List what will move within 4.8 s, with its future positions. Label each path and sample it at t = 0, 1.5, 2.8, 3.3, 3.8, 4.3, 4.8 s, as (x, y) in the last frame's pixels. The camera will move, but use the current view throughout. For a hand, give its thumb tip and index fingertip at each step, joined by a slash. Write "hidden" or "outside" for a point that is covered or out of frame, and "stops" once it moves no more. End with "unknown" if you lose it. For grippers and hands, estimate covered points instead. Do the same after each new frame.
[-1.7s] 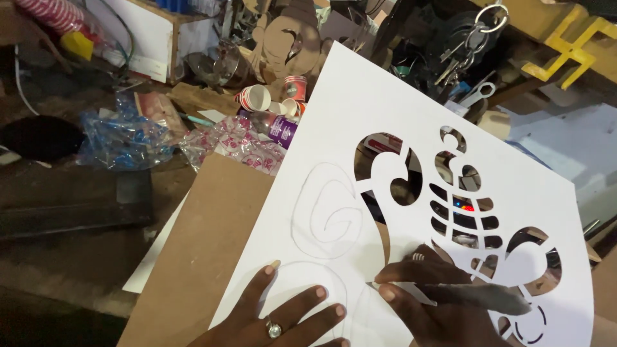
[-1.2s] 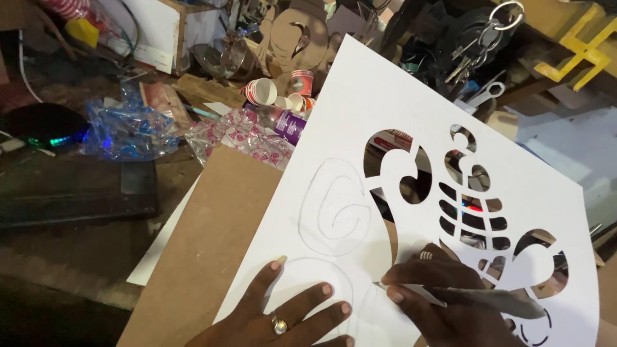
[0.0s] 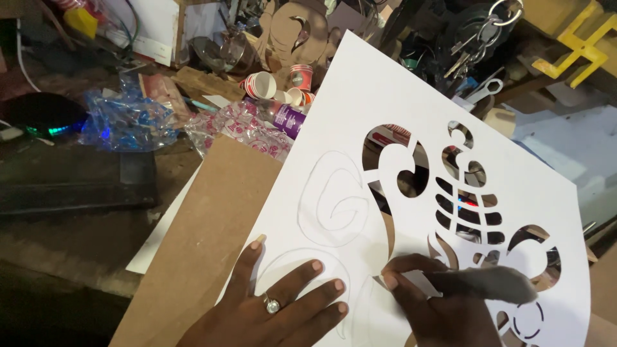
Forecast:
white paper stencil sheet: (413, 231) (407, 230) (404, 241) stops
metal craft knife with taped grip: (457, 283) (458, 317) (461, 341) (467, 318) (462, 306) stops
left hand: (311, 341)/(335, 310) outside/(333, 306) outside/(330, 306) outside/(331, 308) outside/(330, 312) stops
right hand: (389, 281)/(397, 277) (389, 290)/(397, 298) (386, 318)/(394, 320) (401, 283)/(398, 288) (402, 275)/(399, 280) (401, 276)/(399, 279) (396, 274)/(396, 278)

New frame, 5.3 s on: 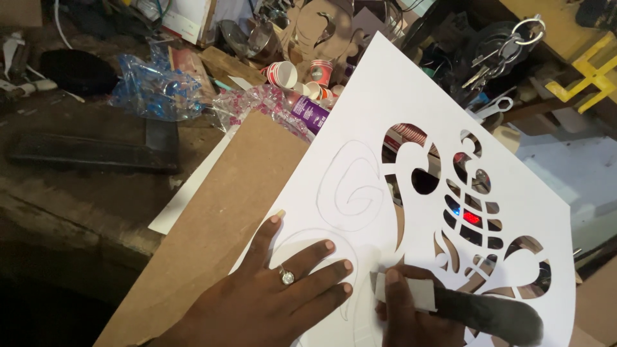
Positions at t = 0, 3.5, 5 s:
white paper stencil sheet: (419, 234) (426, 232) (429, 248)
metal craft knife with taped grip: (453, 305) hidden (469, 332)
left hand: (307, 330)/(338, 290) (370, 309)/(366, 298) (333, 330)/(329, 243)

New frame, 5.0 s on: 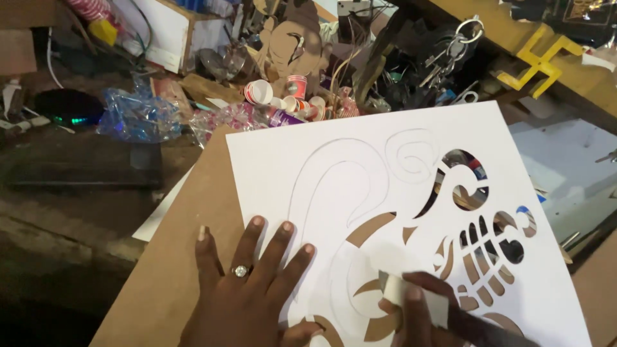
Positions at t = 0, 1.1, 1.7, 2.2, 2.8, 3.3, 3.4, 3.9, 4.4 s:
white paper stencil sheet: (395, 241) (384, 233) (380, 233) (380, 233) (380, 235) (384, 236) stops
metal craft knife with taped grip: (461, 321) (434, 284) (430, 283) (429, 286) (430, 295) (439, 306) (439, 309) (446, 302) (454, 296)
left hand: (319, 328)/(305, 248) (314, 317)/(301, 249) (313, 323)/(300, 248) (313, 323)/(301, 247) (314, 324)/(302, 248) (316, 327)/(305, 248) (316, 326)/(304, 249) (315, 329)/(306, 252) (319, 324)/(307, 248)
right hand: (403, 312)/(403, 309) (379, 257)/(380, 263) (374, 262)/(376, 267) (370, 267)/(373, 272) (372, 287)/(379, 284) (382, 300)/(387, 299) (387, 298)/(386, 298) unknown

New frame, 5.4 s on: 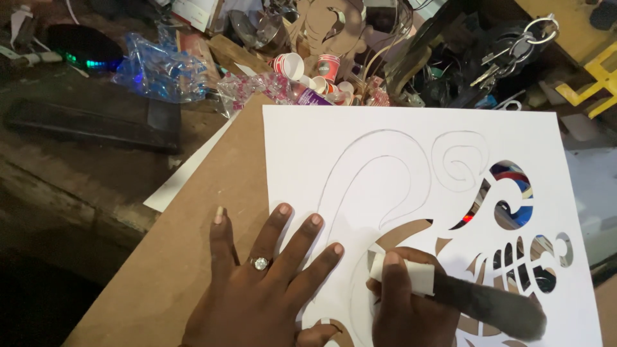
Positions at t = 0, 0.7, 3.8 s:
white paper stencil sheet: (426, 244) (424, 246) (437, 252)
metal craft knife with taped grip: (453, 290) (444, 289) (464, 340)
right hand: (395, 248)/(391, 260) (382, 256)/(379, 266) (404, 310)/(409, 313)

